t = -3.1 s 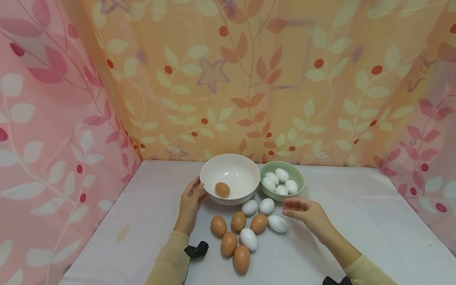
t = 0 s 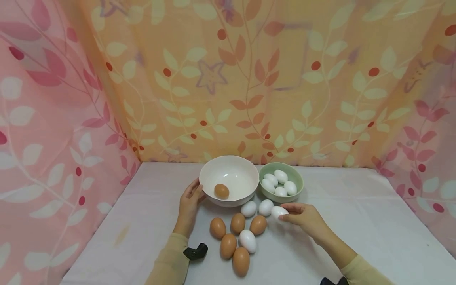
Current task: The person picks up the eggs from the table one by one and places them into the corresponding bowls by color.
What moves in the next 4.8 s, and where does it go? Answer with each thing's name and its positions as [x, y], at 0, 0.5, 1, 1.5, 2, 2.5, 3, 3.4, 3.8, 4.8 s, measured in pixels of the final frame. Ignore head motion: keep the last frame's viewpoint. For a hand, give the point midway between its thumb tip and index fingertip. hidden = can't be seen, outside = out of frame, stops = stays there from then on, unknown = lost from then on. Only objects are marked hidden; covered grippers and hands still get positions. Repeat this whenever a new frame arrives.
white egg: [279, 214] [279, 205] [279, 193] [280, 184] [283, 178] stops
right hand: [278, 213] [279, 204] [280, 188] [281, 180] [283, 174] [281, 174] [280, 176] [280, 178] [281, 178] [269, 199]

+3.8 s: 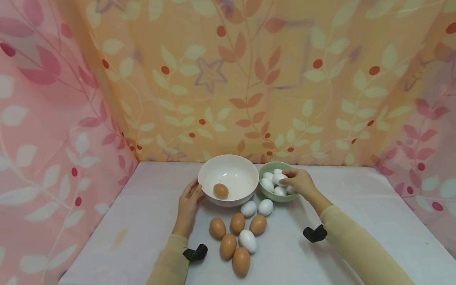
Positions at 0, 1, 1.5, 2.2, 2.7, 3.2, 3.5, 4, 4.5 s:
right hand: [281, 177] [269, 199] [264, 209] [260, 216] [258, 219] [258, 221] [257, 223] stops

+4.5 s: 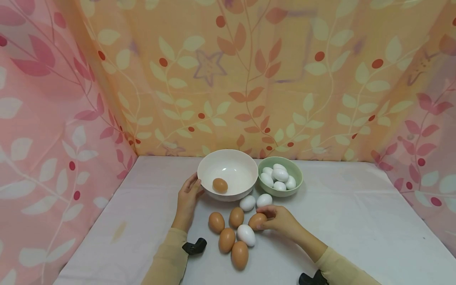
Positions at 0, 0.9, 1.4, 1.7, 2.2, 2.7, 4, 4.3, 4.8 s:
brown egg: [257, 222] [251, 206] [241, 192] [238, 182] [228, 174] [225, 168] [224, 176] stops
right hand: [256, 220] [251, 203] [240, 190] [236, 179] [227, 170] [223, 165] [223, 173] [223, 173] [226, 167]

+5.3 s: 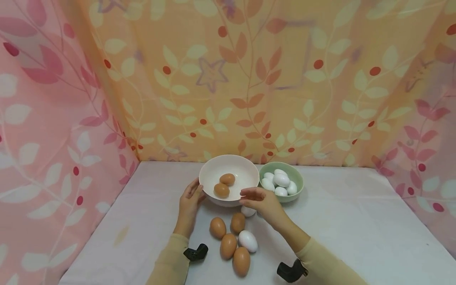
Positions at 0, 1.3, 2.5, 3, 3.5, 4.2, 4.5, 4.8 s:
white egg: [248, 241] [248, 241] [248, 240] [248, 241] [249, 239] [264, 217] [269, 208] [277, 197]
right hand: [239, 198] [248, 230] [245, 238] [244, 238] [246, 236] [262, 216] [269, 205] [276, 192]

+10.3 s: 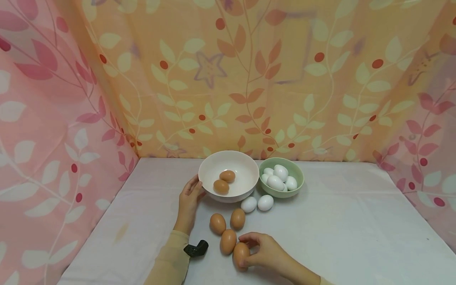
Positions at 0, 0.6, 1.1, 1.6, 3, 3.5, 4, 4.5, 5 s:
brown egg: [242, 256] [241, 257] [241, 256] [245, 223] [234, 181] [232, 180] stops
right hand: [238, 254] [237, 257] [238, 256] [242, 222] [232, 178] stops

